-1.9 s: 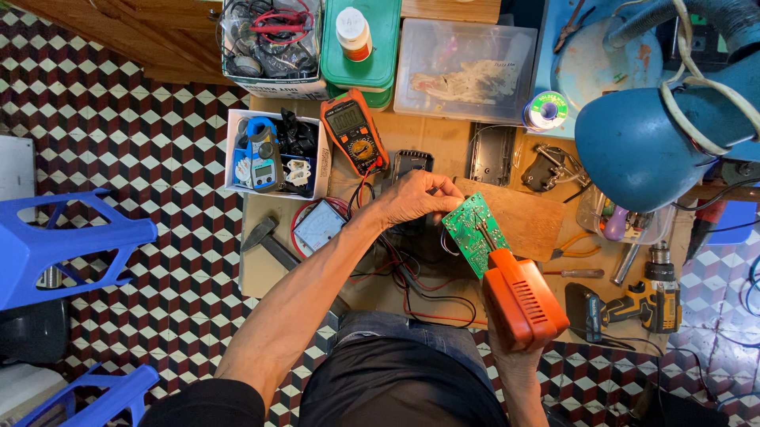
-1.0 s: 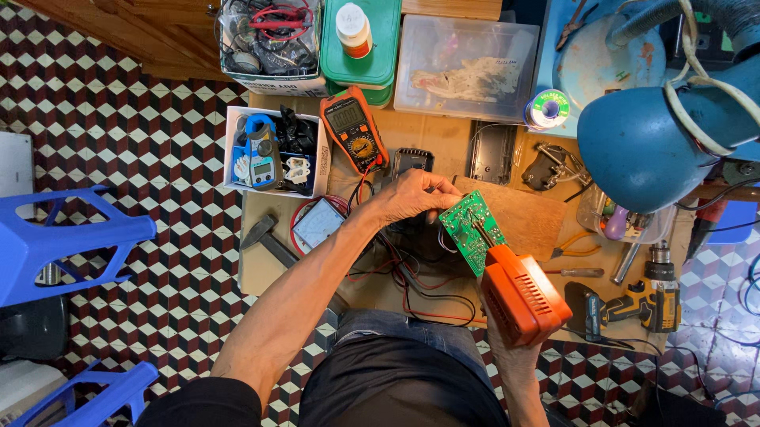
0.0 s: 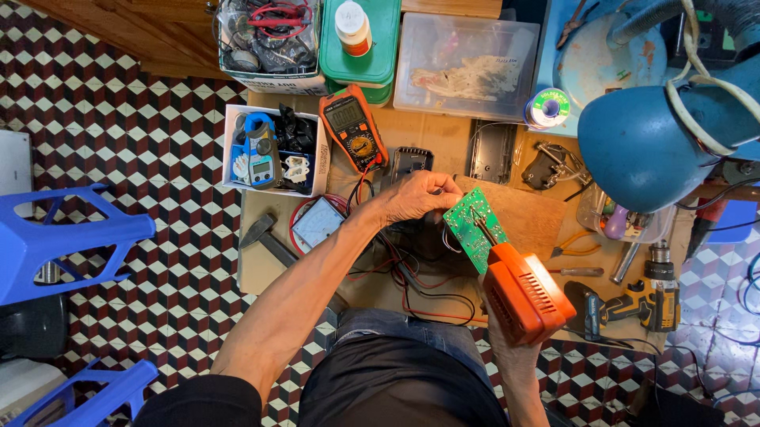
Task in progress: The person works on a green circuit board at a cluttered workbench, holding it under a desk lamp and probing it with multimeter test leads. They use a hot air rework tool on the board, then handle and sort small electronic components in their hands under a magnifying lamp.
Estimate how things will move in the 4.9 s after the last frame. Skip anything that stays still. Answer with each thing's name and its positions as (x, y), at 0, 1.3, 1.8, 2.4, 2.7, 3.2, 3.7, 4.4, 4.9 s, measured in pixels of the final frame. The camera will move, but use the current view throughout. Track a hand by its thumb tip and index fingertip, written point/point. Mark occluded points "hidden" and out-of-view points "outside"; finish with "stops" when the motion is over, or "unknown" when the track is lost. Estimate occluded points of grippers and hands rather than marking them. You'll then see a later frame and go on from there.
orange soldering gun: (527, 294) (523, 268) (525, 268) (527, 268) (526, 268) (528, 269) (527, 272) (525, 298) (526, 296)
right hand: (499, 313)/(491, 300) (503, 289)/(501, 270) (503, 289)/(501, 269) (504, 290)/(503, 273) (506, 290)/(504, 271) (506, 294)/(501, 274) (494, 279)/(491, 256) (482, 310)/(482, 295) (499, 314)/(484, 293)

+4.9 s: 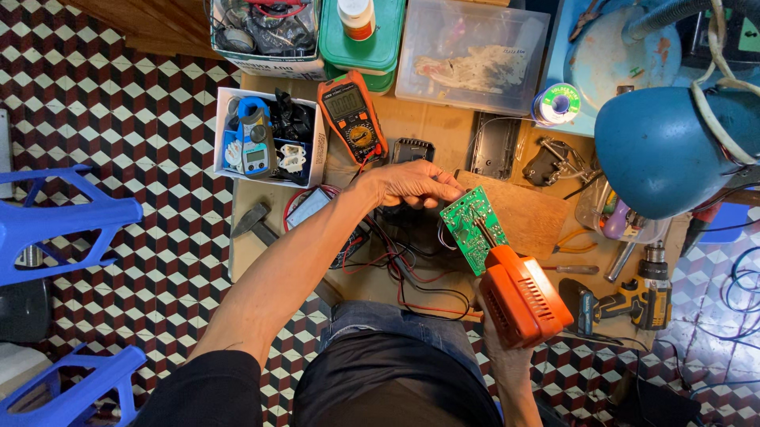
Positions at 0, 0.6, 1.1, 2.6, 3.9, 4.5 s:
orange soldering gun: (525, 295) (525, 295) (526, 296) (527, 295) (550, 325) (656, 277)
small black electronic component: hidden hidden hidden hidden (452, 181) (408, 233)
left hand: (456, 194)/(458, 198) (455, 194)/(457, 202) (457, 194)/(461, 202) (456, 197)/(460, 201) (438, 177)/(440, 181) (395, 236)/(397, 236)
right hand: (496, 313)/(484, 292) (494, 313)/(480, 295) (488, 312)/(479, 290) (481, 307)/(473, 289) (505, 327)/(543, 316) (646, 294)/(687, 293)

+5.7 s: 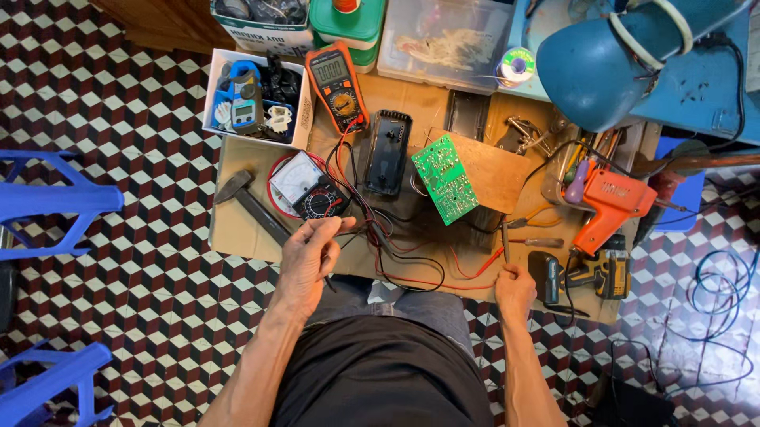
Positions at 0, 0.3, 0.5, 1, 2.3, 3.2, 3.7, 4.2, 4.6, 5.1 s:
red multimeter probe: (489, 261) (500, 252) (505, 257) (467, 231) (502, 177) (474, 183) (450, 210) (441, 209) (419, 229) (383, 243)
black multimeter probe: (324, 273) (312, 279) (337, 240) (412, 220) (448, 163) (426, 180) (415, 184) (407, 190) (374, 208) (336, 224)
small black electronic component: (354, 224) (353, 237) (384, 231) (447, 218) (481, 155) (460, 169) (443, 170) (431, 178) (404, 194) (366, 213)
left hand: (332, 221)/(338, 225) (338, 231)/(338, 229) (367, 232)/(370, 220) (434, 213)/(439, 194) (458, 148)/(469, 159) (446, 163)/(447, 172) (431, 163)/(433, 171) (421, 172)/(425, 175) (389, 190)/(397, 189) (352, 208)/(361, 208)
right hand: (506, 268)/(506, 263) (494, 250)/(502, 252) (495, 249)/(505, 248) (453, 228)/(450, 221) (491, 157)/(487, 160) (459, 174)/(459, 173) (458, 183)/(445, 173) (447, 187)/(438, 177) (418, 201)/(408, 191) (380, 219)/(372, 210)

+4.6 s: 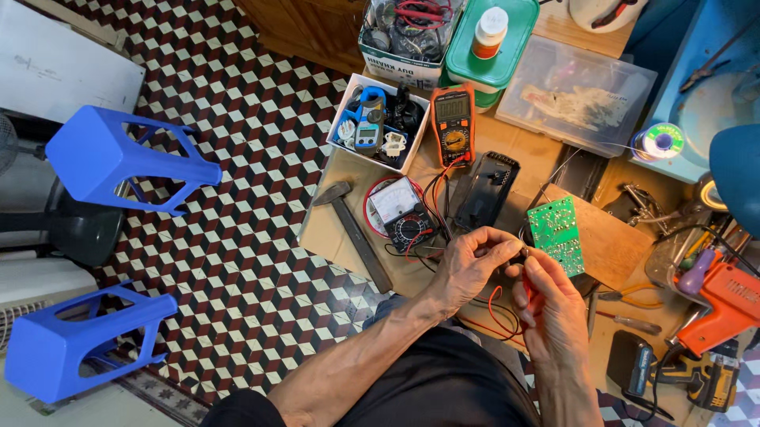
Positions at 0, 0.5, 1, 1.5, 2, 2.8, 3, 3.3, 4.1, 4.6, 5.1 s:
red multimeter probe: (528, 288) (485, 293) (478, 293) (483, 288) (491, 300) (493, 298) (499, 298) (502, 300) (484, 300) stops
black multimeter probe: (490, 259) (447, 263) (441, 260) (442, 256) (450, 283) (449, 287) (451, 283) (446, 298) (442, 253) (440, 251) (435, 245)
small black electronic component: (524, 251) (479, 260) (472, 262) (481, 260) (485, 259) (486, 265) (493, 261) (497, 263) (482, 264) (479, 266) (473, 264)
left hand: (514, 246)/(517, 244) (469, 253)/(474, 254) (462, 254)/(469, 257) (467, 258)/(474, 254) (466, 251)/(468, 246) (478, 264)/(481, 247) (466, 249)/(464, 248) (462, 258)/(481, 266) (472, 270)/(476, 257) (467, 269)/(473, 262) (464, 263)/(469, 260)
right hand: (537, 262)/(526, 248) (492, 269)/(484, 257) (486, 270)/(478, 258) (494, 270)/(486, 257) (498, 274)/(491, 259) (496, 277)/(491, 263) (504, 274)/(500, 261) (508, 273)/(506, 260) (492, 273)/(489, 262) (489, 274)/(485, 262) (484, 273)/(481, 262)

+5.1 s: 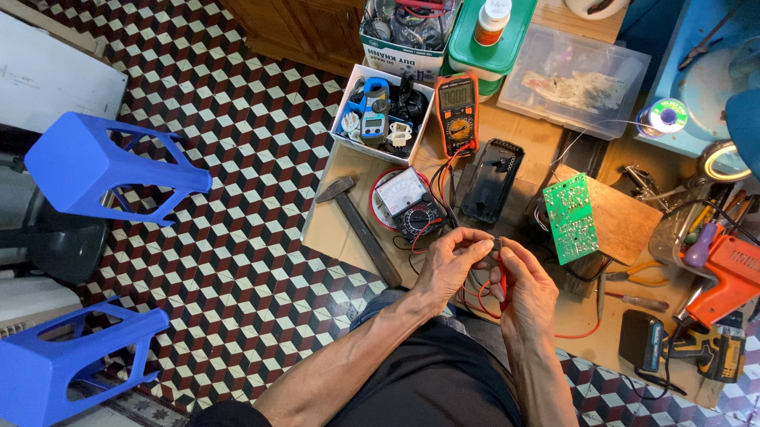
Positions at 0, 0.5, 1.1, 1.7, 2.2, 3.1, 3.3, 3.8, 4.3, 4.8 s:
red multimeter probe: (503, 279) (504, 282) (503, 281) (506, 288) (501, 295) (540, 337) (550, 332) (561, 330) stops
black multimeter probe: (456, 228) (458, 229) (458, 231) (477, 235) (481, 230) hidden hidden hidden hidden hidden
small black electronic component: (496, 244) (500, 248) (497, 248) (510, 249) (506, 233) (488, 170) (504, 146) (499, 140) (536, 96) (564, 71)
left hand: (488, 243)/(491, 240) (491, 246)/(494, 244) (490, 247)/(493, 244) (508, 251)/(507, 247) (510, 230)/(508, 241) (494, 158)/(495, 165) (513, 135)/(508, 144) (510, 125)/(507, 129) (556, 77)/(543, 88) (579, 48)/(572, 59)
right hand: (508, 252)/(503, 242) (511, 256)/(507, 246) (511, 258)/(505, 246) (524, 262)/(517, 250) (516, 276)/(507, 266) (552, 340)/(541, 334) (561, 335)/(550, 332) (576, 325)/(565, 327) (569, 297)/(554, 295) (571, 288)/(557, 289)

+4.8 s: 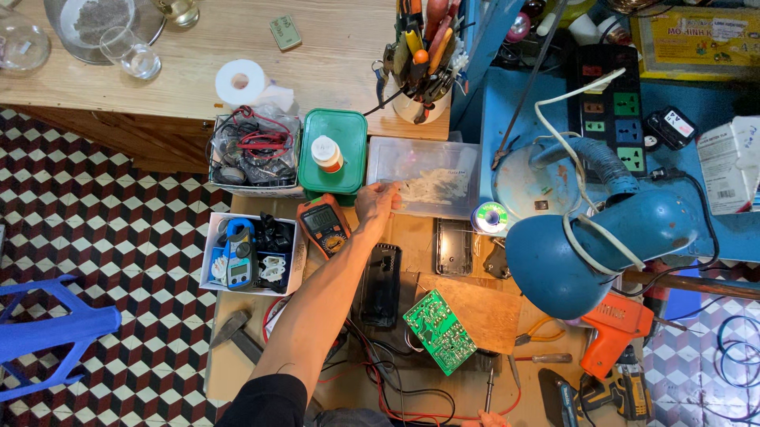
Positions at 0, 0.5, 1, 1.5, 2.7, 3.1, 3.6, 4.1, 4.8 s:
red multimeter probe: (487, 406) (481, 404) (470, 398) (477, 419) (473, 399) stops
left hand: (400, 175)/(401, 182) (395, 188)/(392, 197) (359, 294)/(357, 285) outside/(523, 412) (513, 412)/(503, 397) (564, 422)/(549, 405) (573, 405)/(559, 407) (543, 397)/(549, 394) outside
right hand: (472, 385)/(464, 383) (475, 394)/(471, 393) (466, 386)/(461, 382) outside (676, 409)/(667, 403) (669, 382)/(659, 379) (710, 413)/(674, 419) (707, 312)/(703, 297) (629, 355)/(628, 348)

